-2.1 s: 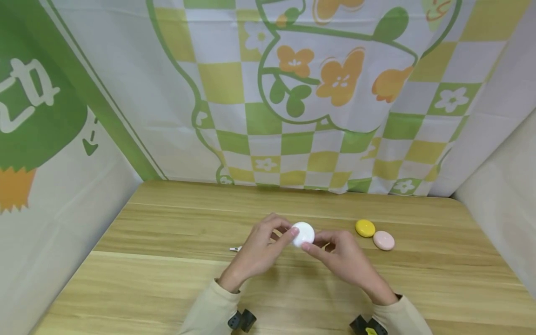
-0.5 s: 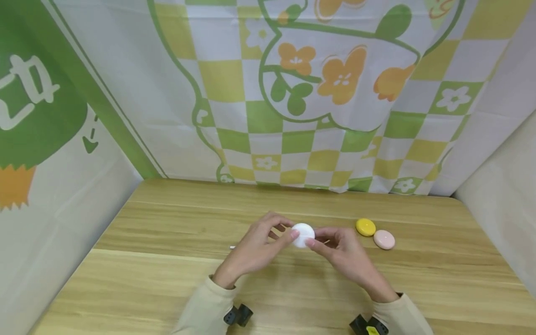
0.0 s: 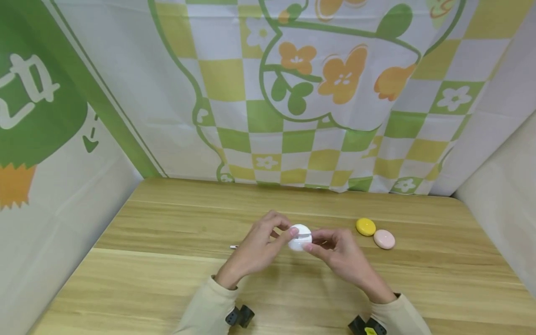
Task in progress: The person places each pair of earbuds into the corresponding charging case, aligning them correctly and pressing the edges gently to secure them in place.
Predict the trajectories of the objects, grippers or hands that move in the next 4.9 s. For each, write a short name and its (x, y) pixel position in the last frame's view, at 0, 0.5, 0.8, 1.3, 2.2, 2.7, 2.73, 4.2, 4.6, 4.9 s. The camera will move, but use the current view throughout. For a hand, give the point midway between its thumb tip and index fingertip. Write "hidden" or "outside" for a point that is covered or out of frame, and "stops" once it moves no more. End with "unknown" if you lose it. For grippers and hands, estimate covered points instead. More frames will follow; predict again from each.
white earbud: (234, 248) (234, 248) (234, 248) (234, 248) (234, 248) (239, 247) (239, 247) (261, 226) (278, 224) (286, 228)
left hand: (289, 231) (286, 229) (279, 220) (257, 218) (235, 242) (234, 247) (234, 247) (256, 227) (274, 226) (282, 230)

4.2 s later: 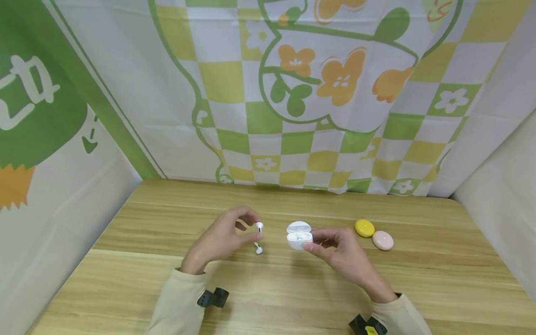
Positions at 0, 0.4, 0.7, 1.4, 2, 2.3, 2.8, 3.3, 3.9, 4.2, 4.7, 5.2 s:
white earbud: (260, 227) (277, 225) (285, 229) (288, 234) (291, 236) hidden hidden hidden hidden hidden hidden hidden
left hand: (255, 228) (273, 227) (281, 231) (282, 235) (281, 231) (277, 227) (259, 229) (253, 244) (254, 253) (254, 251) (255, 252) (253, 245)

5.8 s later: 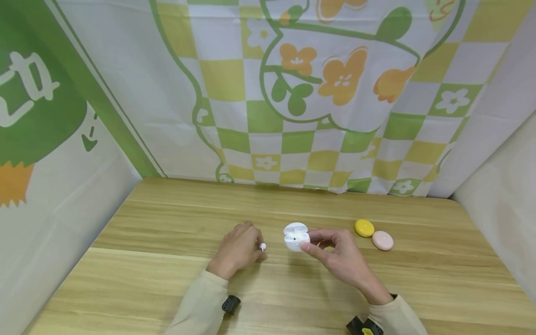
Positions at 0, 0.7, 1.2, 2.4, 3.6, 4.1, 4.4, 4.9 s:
white earbud: (263, 247) (262, 229) (285, 229) (289, 236) hidden hidden hidden hidden
left hand: (257, 251) (257, 233) (278, 232) (283, 228) (281, 230) (284, 232) (285, 234) (284, 237)

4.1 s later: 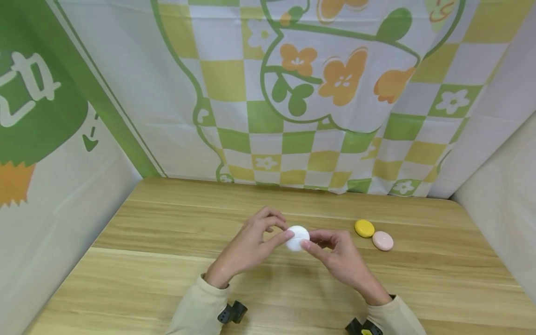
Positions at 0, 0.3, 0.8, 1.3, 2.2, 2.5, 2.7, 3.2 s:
white round charging case: (297, 238) (298, 236) (296, 238) (297, 243) (312, 236) (333, 231) (339, 230) (341, 233)
left hand: (284, 232) (285, 234) (285, 237) (286, 240) (270, 221) (259, 218) (255, 217) (248, 217)
right hand: (292, 239) (293, 237) (292, 236) (288, 243) (302, 237) (320, 231) (327, 232) (330, 233)

